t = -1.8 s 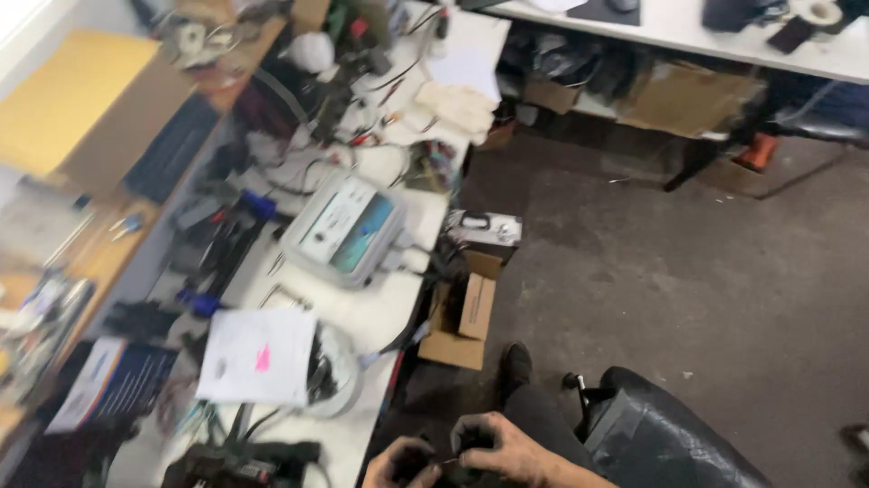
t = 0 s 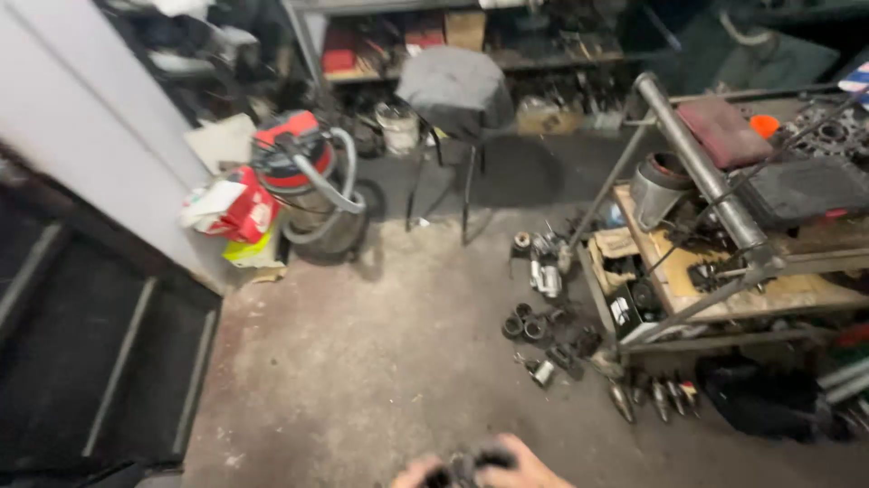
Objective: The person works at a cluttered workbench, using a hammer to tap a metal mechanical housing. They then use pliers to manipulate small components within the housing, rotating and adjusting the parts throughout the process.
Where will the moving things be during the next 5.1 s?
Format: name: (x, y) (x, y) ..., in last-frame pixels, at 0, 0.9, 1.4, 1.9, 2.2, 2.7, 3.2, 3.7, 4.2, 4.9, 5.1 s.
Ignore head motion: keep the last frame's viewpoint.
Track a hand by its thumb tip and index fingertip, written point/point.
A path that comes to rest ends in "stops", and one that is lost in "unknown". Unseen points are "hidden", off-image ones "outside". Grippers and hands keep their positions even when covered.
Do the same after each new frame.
curved dark metal rectifier plate: (486, 462) (540, 170) (598, 123) (636, 92) outside outside outside outside outside outside outside
left hand: (445, 479)/(448, 471) (472, 123)/(479, 126) unknown
right hand: (486, 475)/(480, 460) (537, 167)/(538, 163) unknown

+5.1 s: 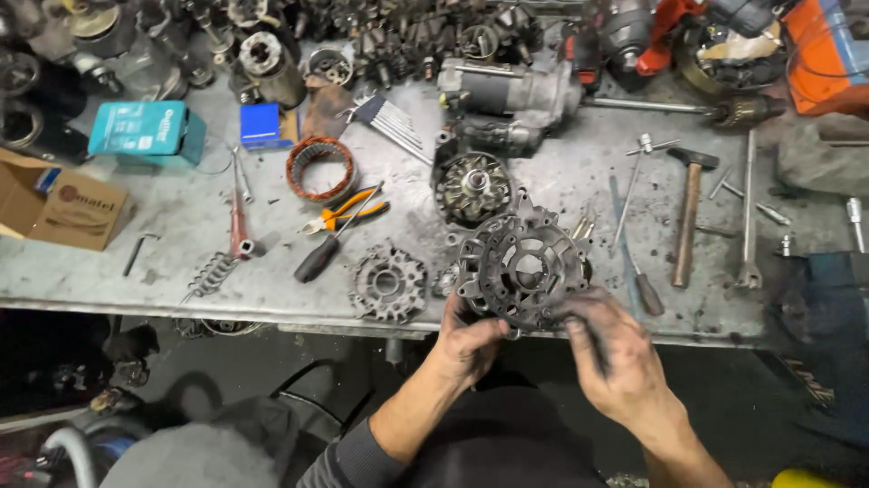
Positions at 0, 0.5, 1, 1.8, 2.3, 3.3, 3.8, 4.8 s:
round vented metal alternator housing: (520, 268) (443, 305) (446, 348) (410, 392) (387, 396) (397, 367) (400, 356) (308, 423)
curved dark metal rectifier plate: (581, 312) (469, 379) (490, 422) (482, 422) (482, 407) (418, 433) (520, 398) (401, 466)
left hand: (505, 330)/(501, 269) (440, 372)/(429, 311) (411, 407)/(423, 339) (342, 359)/(405, 342) (331, 353)/(392, 361) (365, 378)/(380, 352) (353, 347)/(401, 335) (326, 408)/(370, 402)
right hand: (572, 323)/(564, 308) (454, 382)/(455, 361) (479, 423)/(470, 395) (456, 439)/(459, 393) (478, 411)/(463, 406) (402, 430)/(396, 418) (498, 393)/(511, 371) (386, 462)/(373, 437)

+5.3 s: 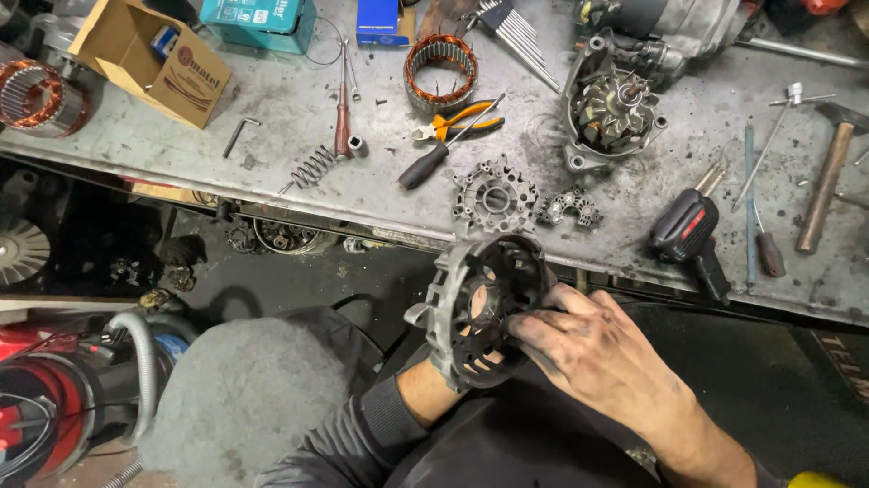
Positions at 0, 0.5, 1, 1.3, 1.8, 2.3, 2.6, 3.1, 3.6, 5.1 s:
round vented metal alternator housing: (482, 310) (542, 334) (605, 320) (606, 326) (617, 320) (595, 285) (585, 297) (574, 304) (567, 312) (723, 351)
wooden-handled hammer: (828, 176) (828, 176) (828, 176) (828, 176) (828, 176) (828, 176) (828, 176) (828, 176) (828, 176) outside
curved dark metal rectifier plate: (532, 342) (540, 320) (547, 300) (546, 321) hidden hidden hidden hidden hidden hidden
small silver bolt: (527, 326) (535, 327) (542, 328) hidden hidden hidden hidden hidden hidden (713, 304)
left hand: (506, 307)/(523, 262) (494, 246)/(572, 270) (527, 259)/(561, 254) (540, 267)/(582, 281) (560, 287)/(577, 329) (507, 270)/(530, 266) (537, 299)/(535, 261) (533, 296)/(533, 260) (535, 308)/(534, 279) (725, 288)/(709, 285)
right hand: (539, 357)/(518, 328) (564, 343)/(559, 320) (554, 318)/(587, 278) (573, 316)/(636, 274) (598, 290)/(729, 274) (598, 274)/(653, 250) (596, 287)/(650, 258) (592, 299)/(627, 272) (610, 301)/(628, 289) (852, 260)/(844, 267)

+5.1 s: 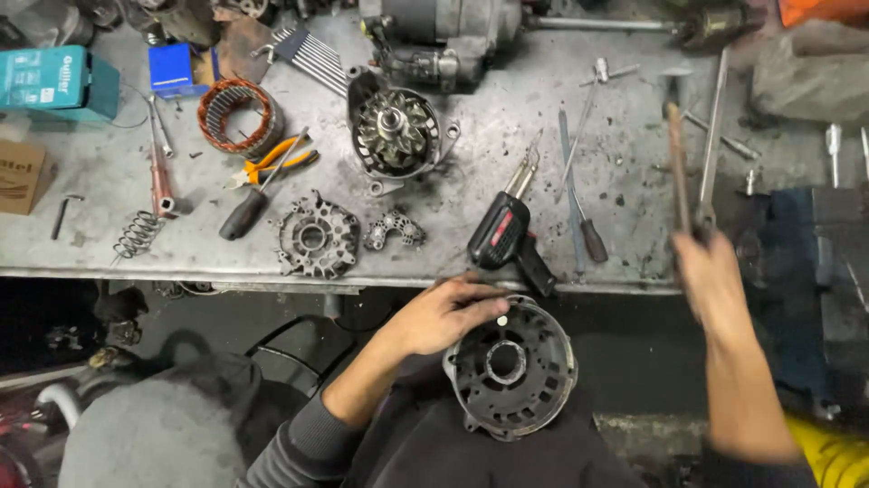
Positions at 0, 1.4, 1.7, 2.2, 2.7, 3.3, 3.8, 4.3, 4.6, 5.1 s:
round vented metal alternator housing: (511, 367) (500, 366) (552, 386) (753, 339) (772, 341) (818, 341) outside outside outside outside
wooden-handled hammer: (679, 163) (667, 348) (716, 395) outside outside outside outside outside outside outside
small silver bolt: (502, 320) (491, 325) (551, 340) (784, 304) (810, 311) (867, 329) outside outside outside hidden
left hand: (503, 306)/(508, 297) (465, 349)/(472, 290) (516, 380)/(544, 318) (723, 297)/(728, 228) (793, 296)/(776, 229) (807, 305)/(800, 253) (849, 326)/(868, 253) (848, 314)/outside (849, 313)/outside (844, 310)/outside
right hand: (673, 238)/(676, 244) (662, 443)/(667, 424) (669, 465)/(673, 449) outside outside outside outside outside outside outside

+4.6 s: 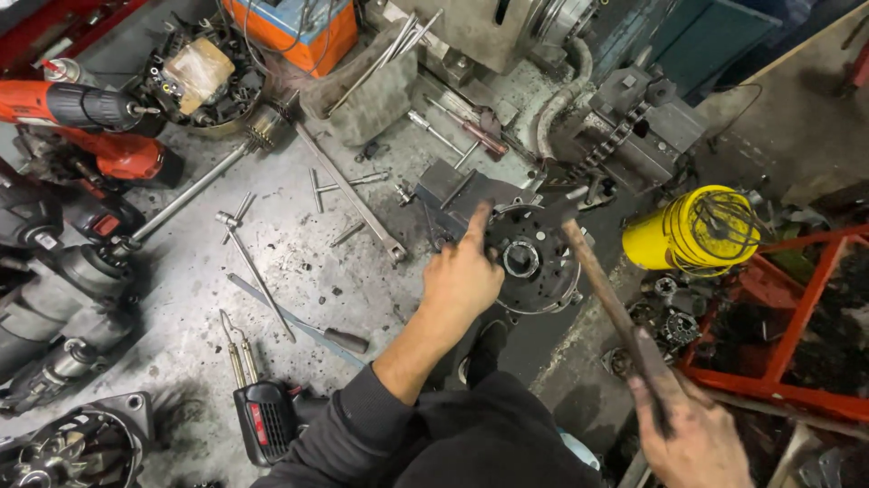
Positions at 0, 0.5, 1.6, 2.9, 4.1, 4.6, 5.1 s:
round vented metal alternator housing: (528, 259) (524, 258) (525, 258) (558, 398) (534, 465) (537, 470) (529, 470)
wooden-handled hammer: (607, 298) (596, 310) (611, 306) (651, 278) (556, 307) (558, 300) (546, 301)
curved dark metal rectifier plate: hidden hidden hidden (555, 379) outside outside outside
left hand: (491, 255)/(483, 200) (488, 255)/(479, 201) (490, 256)/(477, 204) (514, 410)/(527, 396) outside outside/(537, 484) outside/(524, 477)
right hand: (625, 383)/(634, 330) (627, 383)/(634, 329) (636, 385)/(650, 330) (631, 373)/(636, 347) (541, 398)/(545, 362) stops

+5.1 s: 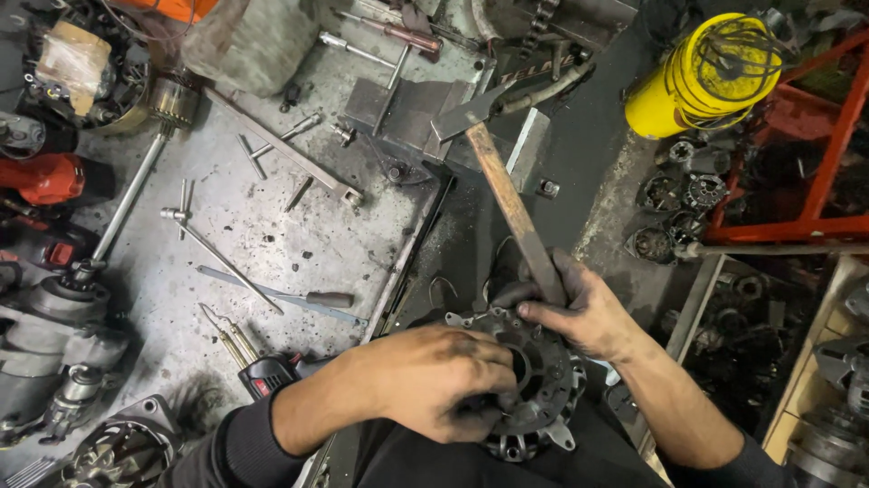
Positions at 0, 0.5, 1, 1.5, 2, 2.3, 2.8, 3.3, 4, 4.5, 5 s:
round vented metal alternator housing: (519, 384) (526, 388) (520, 390) (520, 377) (515, 370) (460, 308) (454, 245) (459, 224) (474, 213) stops
wooden-handled hammer: (512, 206) (515, 201) (512, 202) (534, 217) (547, 229) (547, 189) (577, 232) (596, 231) (560, 232) (548, 230) (577, 206)
curved dark metal rectifier plate: (543, 399) (547, 420) (544, 417) (528, 394) hidden hidden hidden hidden hidden hidden hidden
small silver bolt: hidden hidden hidden hidden hidden (458, 261) (460, 211) (468, 194) hidden hidden hidden
left hand: (484, 430)/(504, 394) (502, 438)/(522, 417) (510, 436)/(518, 415) (488, 430)/(511, 382) (464, 424)/(490, 336) (413, 321)/(425, 267) (409, 212)/(427, 215) (419, 188)/(437, 191) (432, 190)/(443, 194) stops
right hand: (524, 313)/(525, 275) (527, 315)/(529, 278) (522, 318)/(526, 276) (535, 316)/(543, 277) (556, 311)/(563, 281) (549, 278)/(554, 247) (597, 309)/(611, 270) (614, 307)/(627, 275) (614, 289)/(637, 262) (606, 291)/(624, 281) (604, 288)/(628, 268)

